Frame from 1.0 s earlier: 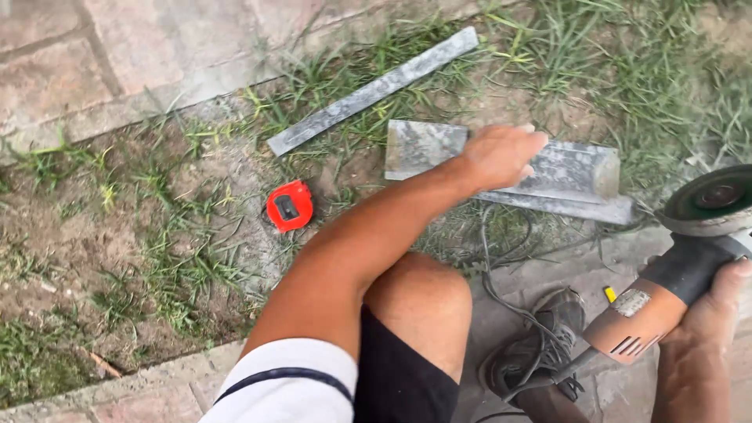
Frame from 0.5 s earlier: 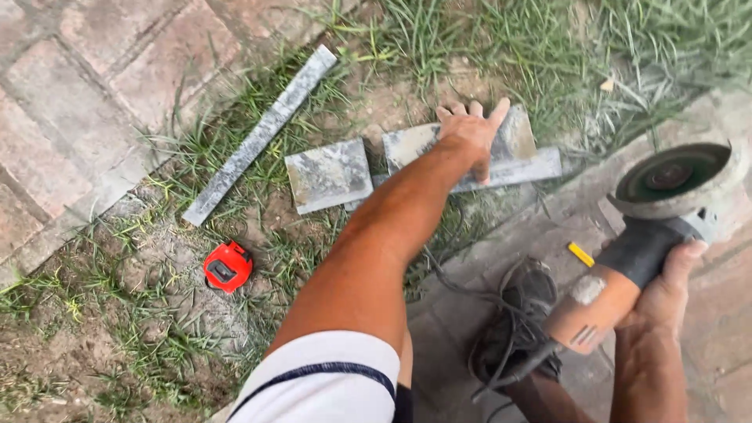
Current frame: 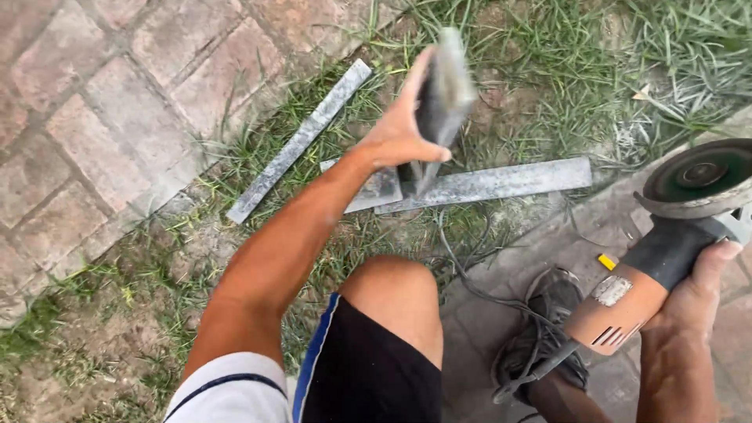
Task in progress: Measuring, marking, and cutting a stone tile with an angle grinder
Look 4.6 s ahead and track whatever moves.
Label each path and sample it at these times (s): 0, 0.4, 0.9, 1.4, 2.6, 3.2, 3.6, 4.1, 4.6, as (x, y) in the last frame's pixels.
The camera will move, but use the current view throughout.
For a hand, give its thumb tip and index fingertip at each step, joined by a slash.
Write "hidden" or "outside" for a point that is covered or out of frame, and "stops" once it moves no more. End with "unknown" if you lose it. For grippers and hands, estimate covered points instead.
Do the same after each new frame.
large dark gray rectangular stone tile: (441, 108) (349, 155) (349, 164) stops
orange and black angle grinder: (660, 253) (606, 233) (522, 245) (471, 266) (459, 266) (458, 261) (454, 251) (455, 236) (457, 256)
left hand: (450, 162)/(426, 56) (334, 184)/(321, 147) (305, 196)/(280, 188) (339, 207)/(353, 139) (340, 201)/(363, 141) stops
right hand: (732, 252)/(666, 224) (663, 230)/(605, 214) (548, 226)/(522, 237) (481, 240)/(476, 266) (465, 243)/(461, 266) (466, 235)/(463, 261) (461, 225)/(457, 250) (461, 210)/(460, 234) (461, 231)/(473, 254)

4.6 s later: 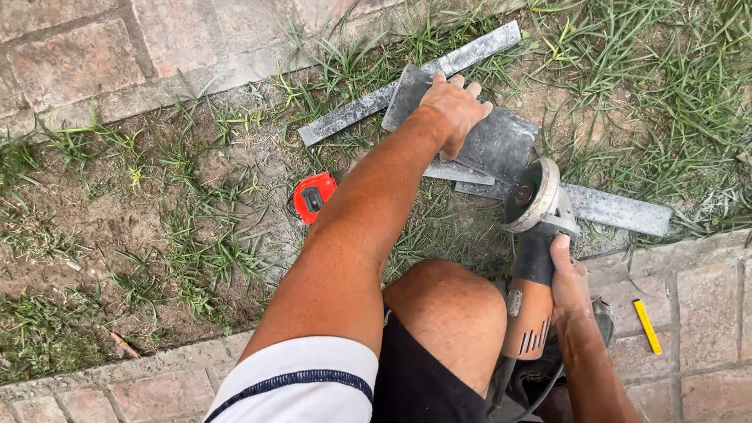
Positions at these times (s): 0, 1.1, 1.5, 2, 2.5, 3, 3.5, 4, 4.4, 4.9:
orange and black angle grinder: (535, 256) (557, 205) (529, 265) (541, 278) (594, 248) (692, 186) (601, 172) (607, 162) stops
yellow carpenter pencil: (647, 327) (647, 327) (647, 327) (647, 327) (647, 327) (647, 327) (647, 327) (647, 327) (647, 327) (645, 309)
left hand: (445, 160)/(488, 108) (445, 158)/(486, 111) (443, 159)/(485, 111) (444, 158)/(487, 109) (448, 159)/(490, 108) (629, 261)/(590, 233) (574, 261)/(560, 205) (443, 168)/(493, 100) (448, 167)/(499, 97) (443, 165)/(499, 94)
right hand: (560, 235)/(545, 259) (581, 179)/(554, 205) (554, 241)/(542, 267) (578, 264)/(545, 265) (619, 255)/(577, 238) (679, 207)/(636, 175) (556, 175)/(581, 177) (571, 176)/(600, 170) (588, 183)/(612, 175) (638, 316)/(645, 320)

